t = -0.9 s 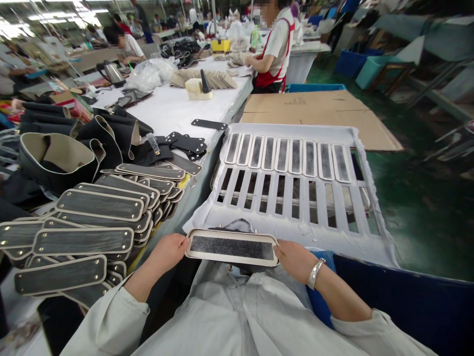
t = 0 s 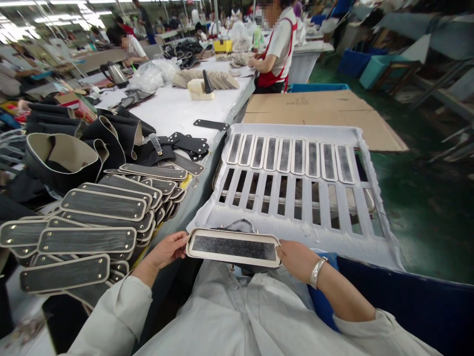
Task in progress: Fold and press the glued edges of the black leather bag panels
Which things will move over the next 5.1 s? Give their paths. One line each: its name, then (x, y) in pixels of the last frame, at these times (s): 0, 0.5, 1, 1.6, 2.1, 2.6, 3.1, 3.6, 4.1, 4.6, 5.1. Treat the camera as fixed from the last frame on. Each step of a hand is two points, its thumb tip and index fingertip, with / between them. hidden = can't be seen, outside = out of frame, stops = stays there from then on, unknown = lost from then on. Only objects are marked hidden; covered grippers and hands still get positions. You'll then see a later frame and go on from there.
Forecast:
black leather bag with cream-edged base panel: (233, 248) (234, 248) (233, 247) (227, 249) stops
left hand: (191, 238)/(186, 244) (196, 240)/(192, 242) (190, 238)/(186, 250) (257, 265)/(267, 257) (254, 266)/(263, 256) (254, 265)/(262, 256) (252, 263)/(262, 254) (252, 264)/(262, 256) (252, 263)/(264, 256) (188, 240)/(181, 237) (188, 241)/(186, 255)
right hand: (279, 249)/(277, 257) (278, 249)/(276, 255) (277, 248)/(275, 255) (277, 251)/(278, 261) (272, 242)/(274, 246) (278, 236)/(280, 253) (283, 262)/(283, 264) (278, 251)/(281, 271) (269, 250)/(281, 264) (266, 249)/(280, 263) (196, 277)/(192, 251)

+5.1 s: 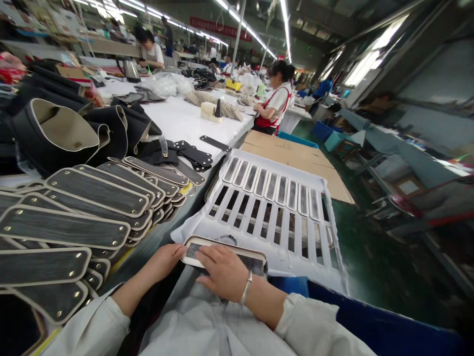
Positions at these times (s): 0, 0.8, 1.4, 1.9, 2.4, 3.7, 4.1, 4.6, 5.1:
left hand: (188, 246)/(182, 260) (192, 250)/(184, 256) (190, 241)/(181, 253) (193, 244)/(187, 254) (197, 244)/(186, 254) (191, 242)/(183, 249) (196, 241)/(184, 247) (193, 243)/(192, 235) (219, 243)/(221, 243)
right hand: (200, 281)/(198, 255) (202, 238)/(202, 240) (202, 238)/(202, 240) (205, 239)/(203, 241) (204, 238)/(204, 240) (202, 234)/(203, 238) (210, 221)/(203, 224) (258, 263)/(253, 249) (261, 254)/(254, 255)

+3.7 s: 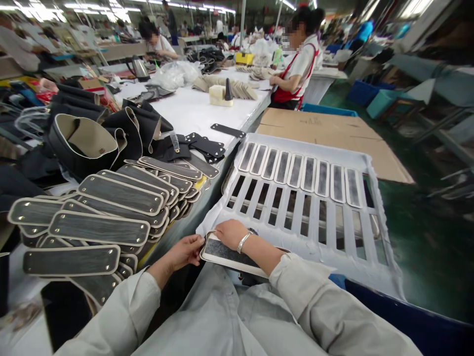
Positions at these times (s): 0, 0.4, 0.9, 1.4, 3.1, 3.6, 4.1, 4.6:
left hand: (205, 240)/(199, 247) (209, 239)/(199, 245) (207, 241)/(207, 232) (234, 240)/(237, 240) (259, 258)/(261, 248) (238, 251)/(252, 245) (244, 245)/(253, 245) (237, 245)/(248, 244)
right hand: (216, 231)/(218, 235) (222, 218)/(215, 221) (280, 262)/(273, 246) (282, 252)/(275, 252) (276, 256)/(280, 260) (266, 253)/(257, 249) (263, 252)/(254, 249) (248, 249)/(238, 247)

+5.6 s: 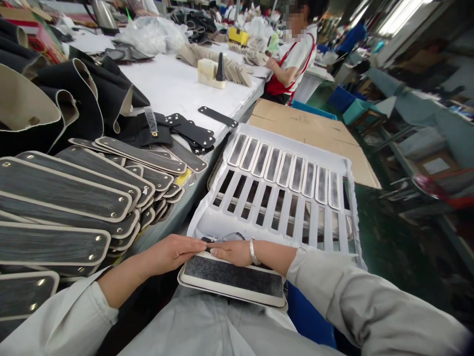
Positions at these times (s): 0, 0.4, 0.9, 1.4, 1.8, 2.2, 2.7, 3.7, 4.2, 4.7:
black leather bag with cream-edged base panel: (232, 278) (241, 278) (249, 283) (246, 290) (247, 289) (246, 287) (244, 293) (242, 285) (237, 285) (234, 282)
left hand: (199, 254)/(211, 250) (200, 258)/(212, 253) (243, 289)/(249, 275) (260, 308)/(266, 304) (265, 306)/(267, 304) (265, 299)/(266, 302) (238, 300)/(235, 303) (203, 285)/(202, 286) (197, 280)/(198, 283) (181, 275)/(180, 279)
right hand: (211, 252)/(203, 247) (220, 257)/(209, 253) (279, 267)/(266, 253) (291, 316)/(284, 318) (293, 311)/(284, 313) (288, 304)/(293, 279) (272, 328)/(265, 302) (234, 308)/(231, 284) (212, 298)/(209, 272) (188, 287)/(187, 257)

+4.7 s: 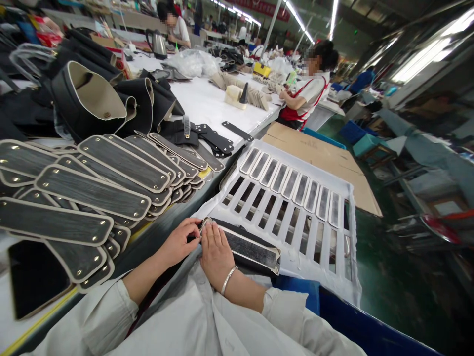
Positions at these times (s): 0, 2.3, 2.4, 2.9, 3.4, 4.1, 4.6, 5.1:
black leather bag with cream-edged base panel: (241, 247) (287, 283) (287, 283) (290, 256) (282, 248) (286, 257) (283, 261) hidden
yellow plastic scraper tool: hidden (252, 282) (280, 289) (296, 271) (295, 270) (294, 273) (294, 273) (293, 282)
right hand: (201, 252)/(204, 228) (274, 284)/(238, 272) (319, 272)/(281, 267) (295, 251)/(292, 267) (292, 249)/(290, 262) (287, 252)/(287, 262) (286, 254)/(286, 264) (288, 259)/(285, 270)

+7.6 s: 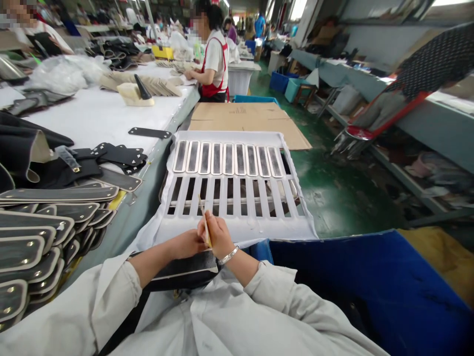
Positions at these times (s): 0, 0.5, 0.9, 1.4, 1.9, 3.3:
black leather bag with cream-edged base panel: (170, 271) (166, 271) (165, 270) (163, 271) (158, 269) (155, 268)
yellow plastic scraper tool: (206, 225) (258, 268) (246, 297) (235, 283) (230, 281) (221, 286)
right hand: (206, 211)/(199, 234) (249, 241)/(247, 256) (238, 294)/(238, 289) (223, 277)/(225, 282) (217, 277)/(224, 287) (211, 268)/(211, 282)

